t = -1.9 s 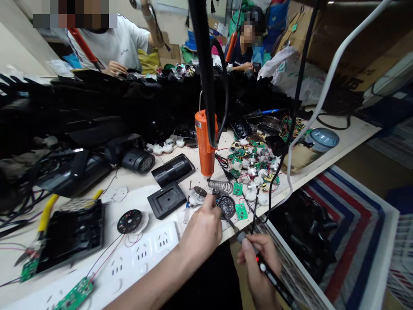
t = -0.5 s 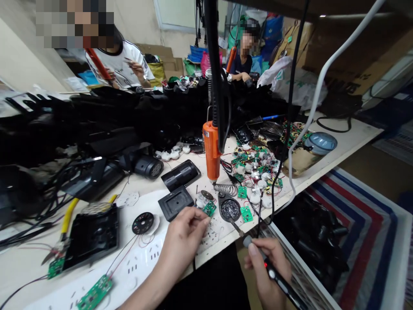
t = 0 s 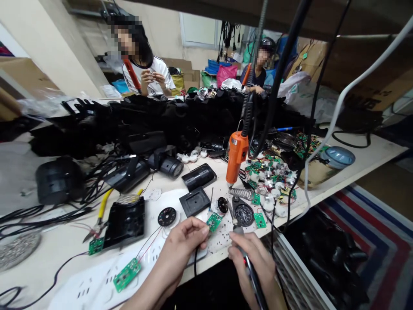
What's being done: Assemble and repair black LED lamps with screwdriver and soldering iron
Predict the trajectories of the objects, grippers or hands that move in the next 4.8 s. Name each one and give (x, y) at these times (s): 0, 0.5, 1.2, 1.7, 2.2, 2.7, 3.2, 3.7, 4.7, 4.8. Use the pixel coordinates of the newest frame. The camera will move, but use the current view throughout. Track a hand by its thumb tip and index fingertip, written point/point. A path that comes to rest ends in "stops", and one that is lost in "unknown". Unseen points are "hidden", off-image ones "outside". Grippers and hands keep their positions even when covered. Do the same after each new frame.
soldering iron with black and grey handle: (248, 261) (223, 256) (219, 258) (222, 255) (221, 253) (221, 253) (221, 254) (223, 255) (249, 301) (248, 301)
small green circuit board with wires: (214, 222) (206, 237) (204, 239) (207, 235) stops
left hand: (212, 227)/(207, 234) (205, 248)/(201, 256) (195, 252)/(202, 260) (199, 245)/(205, 255) (200, 243)/(206, 250) (199, 242)/(204, 250) (200, 241)/(201, 251) stops
right hand: (235, 245)/(229, 236) (218, 240)/(211, 230) (216, 243)/(205, 230) (217, 243)/(210, 225) (215, 242)/(209, 225) (215, 244)/(209, 225) (213, 244)/(209, 225) (216, 241)/(211, 226) (242, 287)/(240, 283) (240, 287)/(237, 284)

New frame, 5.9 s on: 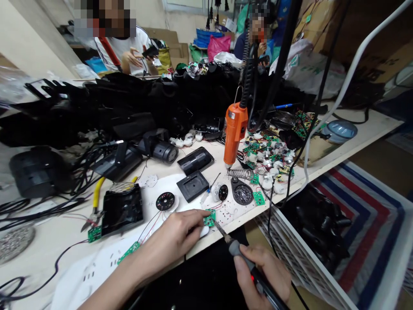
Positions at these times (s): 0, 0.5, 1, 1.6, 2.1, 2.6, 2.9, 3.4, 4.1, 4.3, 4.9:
soldering iron with black and grey handle: (250, 270) (251, 273) (255, 262) (222, 248) (224, 249) (244, 248) (231, 244) stops
right hand: (241, 256)/(240, 253) (242, 257)/(240, 258) (246, 254)/(244, 246) (219, 234)/(211, 221) (220, 234)/(212, 224) (236, 238)/(230, 227) (224, 232)/(219, 222) (227, 235)/(220, 224) (224, 237)/(218, 225) stops

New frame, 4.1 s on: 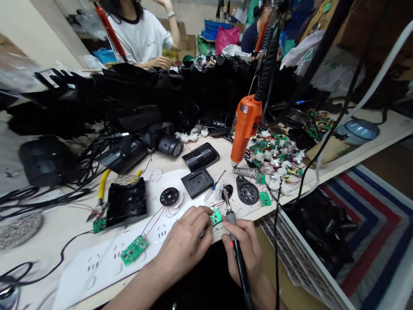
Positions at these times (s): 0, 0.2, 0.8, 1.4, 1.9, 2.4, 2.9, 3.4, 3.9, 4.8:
soldering iron with black and grey handle: (236, 246) (235, 248) (235, 247) (251, 250) (253, 260) (227, 243) stops
right hand: (228, 236)/(223, 224) (228, 238)/(222, 226) (227, 237)/(222, 225) (243, 244)/(237, 234) (245, 254)/(239, 242) (221, 228)/(216, 218) stops

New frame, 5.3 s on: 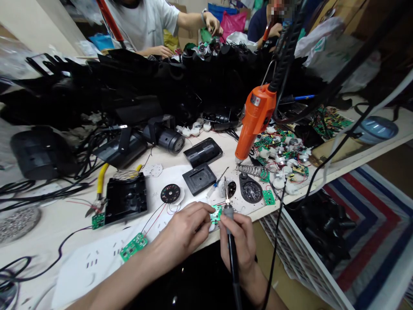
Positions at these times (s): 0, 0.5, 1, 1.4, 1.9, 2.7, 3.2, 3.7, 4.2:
soldering iron with black and grey handle: (231, 242) (231, 242) (257, 273) (254, 280) (253, 280) (254, 278) (253, 279) (260, 280) (256, 277)
right hand: (225, 226)/(220, 219) (225, 226)/(220, 218) (254, 270)/(246, 255) (247, 273)/(242, 263) (246, 270)/(242, 260) (238, 262)/(242, 262) (238, 261)/(241, 262) (246, 263)/(250, 263) (243, 261)/(246, 260)

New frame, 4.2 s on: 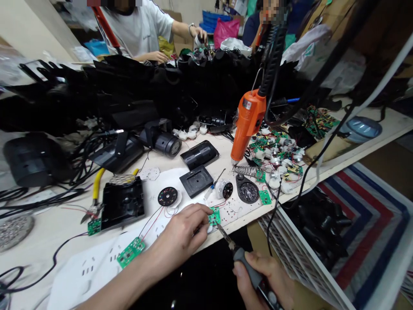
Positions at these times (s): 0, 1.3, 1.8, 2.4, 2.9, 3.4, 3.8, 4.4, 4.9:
soldering iron with black and grey handle: (254, 276) (268, 262) (233, 246) (228, 245) (229, 246) (244, 251) (252, 281) (246, 277) (244, 279)
right hand: (240, 260)/(244, 259) (254, 246)/(258, 246) (230, 228)/(221, 220) (224, 228)/(217, 219) (224, 229)/(217, 220) (234, 241)/(229, 230) (245, 273)/(236, 268) (239, 267)/(230, 262) (238, 271)/(228, 266)

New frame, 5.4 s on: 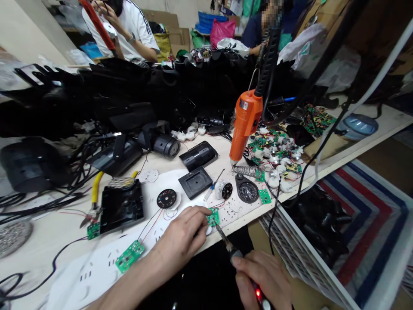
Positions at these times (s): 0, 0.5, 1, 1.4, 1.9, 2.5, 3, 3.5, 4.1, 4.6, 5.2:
soldering iron with black and grey handle: (250, 277) (256, 274) (331, 225) (303, 191) (301, 196) stops
small green circuit board with wires: (213, 217) (213, 217) (213, 217) (213, 218) (212, 216) (213, 217) (212, 217) (212, 215) (211, 213) (213, 214) (253, 197)
left hand: (204, 224)/(207, 232) (204, 225)/(206, 232) (204, 224)/(206, 231) (204, 224)/(206, 232) (204, 225)/(206, 231) (203, 222)/(203, 229) (205, 217)/(205, 224) (205, 218)/(204, 224) (203, 208)/(200, 219) (207, 215)/(205, 220) (248, 202)/(250, 209)
right hand: (244, 270)/(234, 264) (251, 264)/(242, 259) (317, 203)/(303, 199) (279, 171)/(272, 174) (221, 219)/(221, 231) (216, 218)/(218, 227) (216, 219)/(218, 228) (217, 217)/(218, 226) (215, 216)/(216, 224) (217, 215)/(219, 224) (271, 207)/(267, 206)

